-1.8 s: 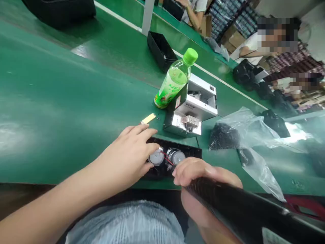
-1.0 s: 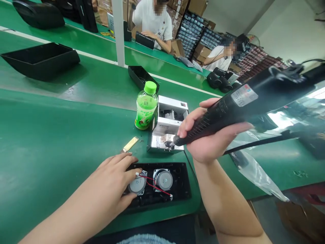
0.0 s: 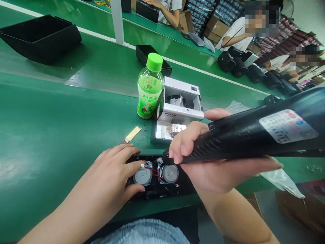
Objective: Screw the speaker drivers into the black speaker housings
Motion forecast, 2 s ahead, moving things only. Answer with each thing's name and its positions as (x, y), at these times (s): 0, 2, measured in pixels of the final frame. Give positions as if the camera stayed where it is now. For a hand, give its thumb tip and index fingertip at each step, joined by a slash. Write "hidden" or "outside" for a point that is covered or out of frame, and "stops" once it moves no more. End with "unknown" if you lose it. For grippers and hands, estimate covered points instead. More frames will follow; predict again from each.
black electric screwdriver: (254, 132) (236, 177)
black speaker housing with two drivers: (158, 178) (151, 176)

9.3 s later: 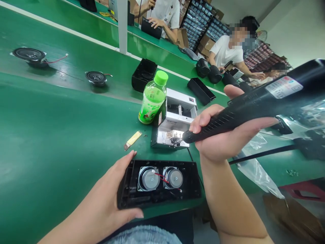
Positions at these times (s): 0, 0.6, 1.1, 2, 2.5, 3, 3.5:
black electric screwdriver: (256, 103) (256, 96) (252, 177) (155, 166) (156, 171) (149, 208) (166, 153)
black speaker housing with two drivers: (160, 183) (162, 181) (160, 181) (149, 186) (148, 186) (144, 186) (150, 184)
left hand: (137, 202)/(131, 152) (140, 200)/(132, 153) (144, 207)/(133, 154) (147, 215)/(135, 154) (147, 215)/(135, 153) (148, 215)/(135, 153) (149, 212)/(139, 152)
right hand: (293, 106)/(222, 87) (273, 110)/(216, 85) unknown

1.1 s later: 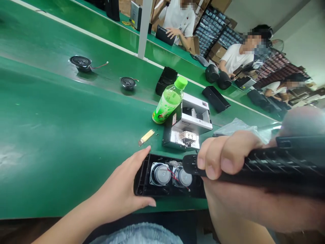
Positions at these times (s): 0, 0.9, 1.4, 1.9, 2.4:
black electric screwdriver: (269, 161) (185, 150) (185, 154) (182, 180) (194, 141)
black speaker housing with two drivers: (170, 176) (162, 178) (161, 178) (157, 178) (162, 177)
left hand: (154, 199)/(147, 148) (158, 205)/(151, 148) (158, 205)/(151, 147) (158, 206)/(150, 147) (159, 203)/(154, 147)

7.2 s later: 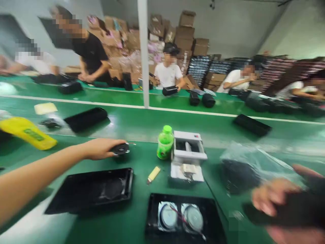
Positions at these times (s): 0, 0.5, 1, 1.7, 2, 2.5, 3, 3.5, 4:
black electric screwdriver: hidden (229, 147) (219, 145) (221, 147) (220, 149) (218, 148) (195, 181) (166, 223) (155, 222)
black speaker housing with two drivers: (184, 220) (184, 220) (184, 220) (180, 220) (180, 219) (180, 220) (182, 222) (177, 222) (176, 220)

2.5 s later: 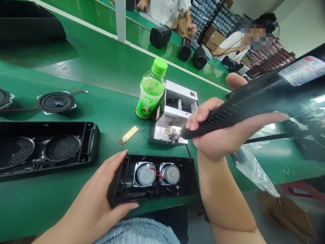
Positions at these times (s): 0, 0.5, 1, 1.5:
black electric screwdriver: (259, 98) (218, 151) hidden (122, 227)
left hand: (134, 193)/(124, 153) (136, 195)/(127, 154) (142, 200)/(130, 155) (143, 202)/(131, 154)

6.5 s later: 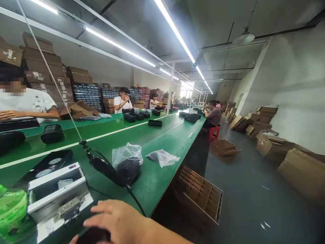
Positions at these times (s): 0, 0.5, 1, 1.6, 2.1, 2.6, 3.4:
black speaker housing with mesh openings: (94, 237) outside outside stops
right hand: outside/(86, 220) outside unknown

